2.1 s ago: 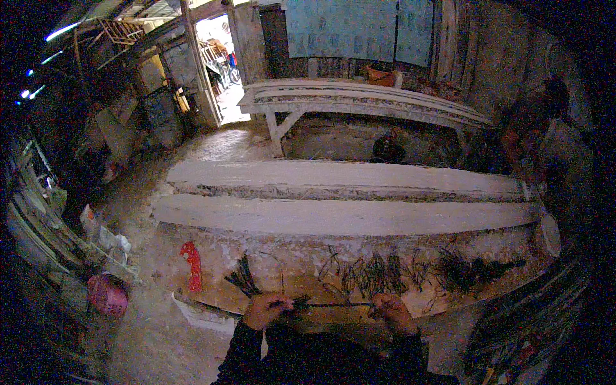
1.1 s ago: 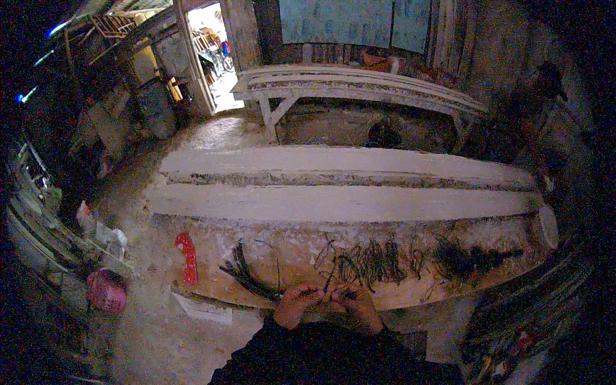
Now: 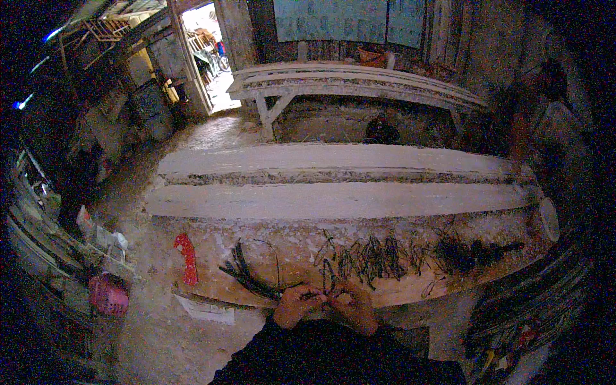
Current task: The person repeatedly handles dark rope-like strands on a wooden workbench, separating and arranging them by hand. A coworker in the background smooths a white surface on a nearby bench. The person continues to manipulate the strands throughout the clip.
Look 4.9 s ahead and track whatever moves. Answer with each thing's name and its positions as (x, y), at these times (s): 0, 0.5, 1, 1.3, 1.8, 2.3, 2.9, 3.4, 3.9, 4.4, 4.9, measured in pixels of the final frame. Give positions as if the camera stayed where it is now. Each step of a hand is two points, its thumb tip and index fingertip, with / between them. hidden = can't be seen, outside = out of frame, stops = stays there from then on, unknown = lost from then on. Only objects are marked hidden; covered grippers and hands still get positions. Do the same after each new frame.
thin black cord strand: (327, 277) (335, 290) (337, 288) (326, 275) (322, 273) (312, 277) (302, 282) (297, 276) (314, 274) (318, 295) (328, 293)
left hand: (322, 298)/(322, 296) (322, 305)/(323, 306) (322, 306)/(322, 308) (318, 295)/(320, 296) (320, 296)/(321, 296) (319, 301)/(320, 302) (319, 303)/(316, 303) (312, 298)/(303, 295) (320, 296)/(312, 295) stops
right hand: (329, 301)/(331, 293) (337, 304)/(339, 276) (346, 291)/(349, 275) (345, 296)/(345, 285) (326, 306)/(320, 307) (331, 310)/(329, 302) (331, 304)/(331, 299) (319, 301)/(318, 296) (326, 295)/(326, 291) (322, 307)/(321, 301) (327, 300)/(327, 295)

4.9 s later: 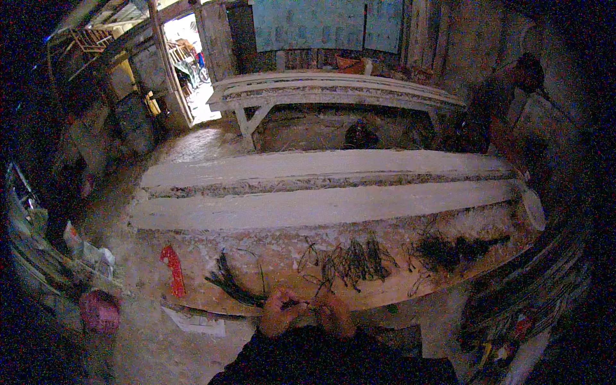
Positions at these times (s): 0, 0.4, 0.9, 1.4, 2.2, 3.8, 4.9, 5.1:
thin black cord strand: (314, 299) (307, 300) (300, 298) (288, 299) (292, 303) (306, 312) stops
left hand: (305, 306)/(296, 298) (305, 305)/(299, 297) (300, 308)/(295, 300) (285, 305)/(280, 299) (291, 301)/(289, 294) (299, 302)/(300, 300) (289, 301)/(290, 298) (293, 305)/(295, 301)
right hand: (313, 306)/(312, 302) (314, 303)/(316, 301) (306, 301)/(306, 299) (294, 305)/(293, 298) (297, 303)/(299, 303) (312, 318)/(316, 313) (322, 319)/(313, 316) (321, 325)/(316, 322)

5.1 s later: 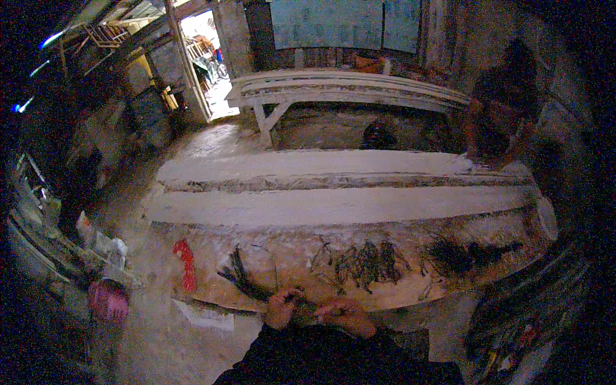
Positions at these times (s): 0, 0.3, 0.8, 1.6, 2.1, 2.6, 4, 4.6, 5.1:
thin black cord strand: (307, 303) (334, 310) (313, 297) (324, 304) (313, 298) (313, 307) (338, 314) (310, 309) (329, 305)
left hand: (300, 297)/(302, 293) (329, 331)/(330, 324) (299, 289)/(297, 288) (319, 315)/(321, 309) (298, 296)/(300, 297) (286, 307)/(301, 313) (334, 337)/(337, 335) (302, 294)/(302, 291) (316, 313)/(320, 306)
right hand: (323, 317)/(319, 314) (334, 292)/(334, 288) (329, 307)/(329, 306) (330, 296)/(333, 292) (333, 301)/(333, 296) (324, 305)/(324, 306) (339, 295)/(341, 291) (328, 332)/(323, 325) (334, 309)/(337, 305)

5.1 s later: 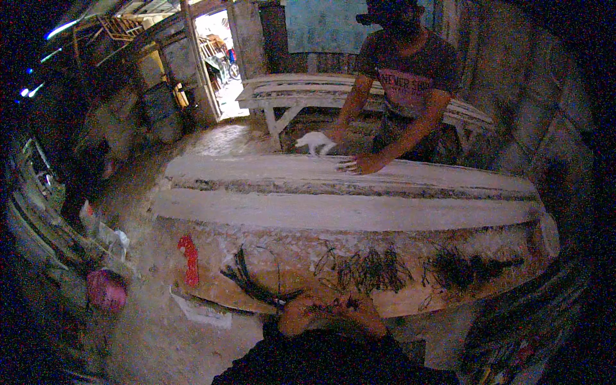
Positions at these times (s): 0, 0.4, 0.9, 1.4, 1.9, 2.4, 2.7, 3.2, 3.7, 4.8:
thin black cord strand: (332, 306) (344, 309) (324, 302) (351, 302) (348, 306) (370, 288) (373, 280) hidden hidden hidden
thin black cord strand: hidden hidden hidden hidden hidden hidden hidden (304, 309) (298, 317) (195, 311)
left hand: (319, 314)/(323, 307) (337, 327)/(341, 322) (303, 302)/(302, 301) (336, 318)/(332, 316) (324, 316)/(326, 314) (286, 296)/(276, 285) (282, 296)/(276, 283) (298, 317)/(305, 303) (259, 317)/(259, 311) (189, 342)/(193, 339)
right hand: (338, 311)/(340, 307) (349, 295)/(348, 286) (342, 301)/(342, 299) (364, 283)/(366, 284) (361, 294)/(362, 295) (373, 284)/(376, 282) (374, 286)/(380, 281) (310, 316)/(310, 305) (342, 318)/(341, 318) (203, 353)/(205, 349)

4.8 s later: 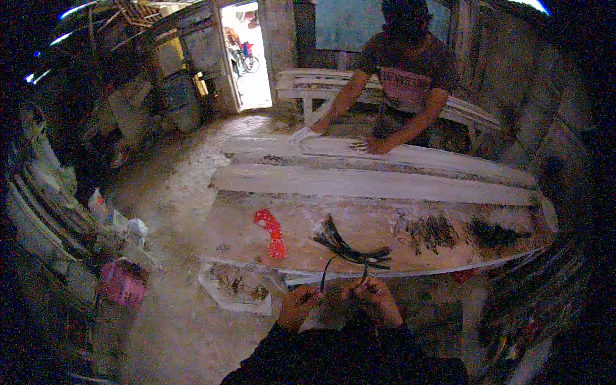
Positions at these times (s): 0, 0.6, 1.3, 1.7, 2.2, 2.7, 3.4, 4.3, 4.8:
thin black cord strand: (336, 259) (328, 266) (316, 276) (324, 289) (319, 278) (317, 277) (308, 284) (340, 290) (336, 306)
left hand: (320, 297)/(319, 294) (322, 293)/(323, 290) (322, 298)/(323, 297) (324, 309)/(323, 308) (320, 305)/(321, 307) (319, 300)/(322, 300) (329, 304)/(328, 303) (339, 308)/(334, 308) (331, 314)/(323, 308)
right hand: (358, 293)/(355, 290) (330, 294)/(332, 292) (327, 302)/(330, 297) (328, 276)/(331, 265) (336, 272)/(338, 262) (331, 301)/(328, 298) (339, 304)/(336, 303) (355, 309)/(352, 307) (342, 320)/(337, 311)

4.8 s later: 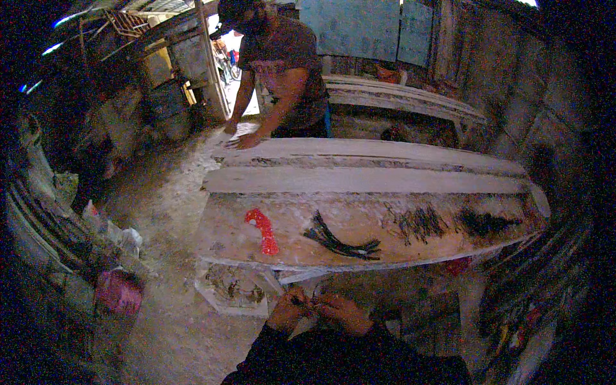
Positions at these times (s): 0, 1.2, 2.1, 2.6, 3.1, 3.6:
thin black cord strand: (314, 298) (319, 301) (356, 237) (364, 230) (368, 228) (367, 224)
left hand: (310, 307)/(303, 301) (316, 305)/(310, 300) (355, 239)/(350, 236) (364, 230)/(357, 228) (366, 227)/(366, 226) (366, 228)/(365, 230)
right hand: (319, 311)/(315, 303) (321, 299)/(323, 299) (361, 240)/(358, 236) (367, 233)/(366, 234) (370, 232)/(369, 233) (369, 230)/(372, 228)

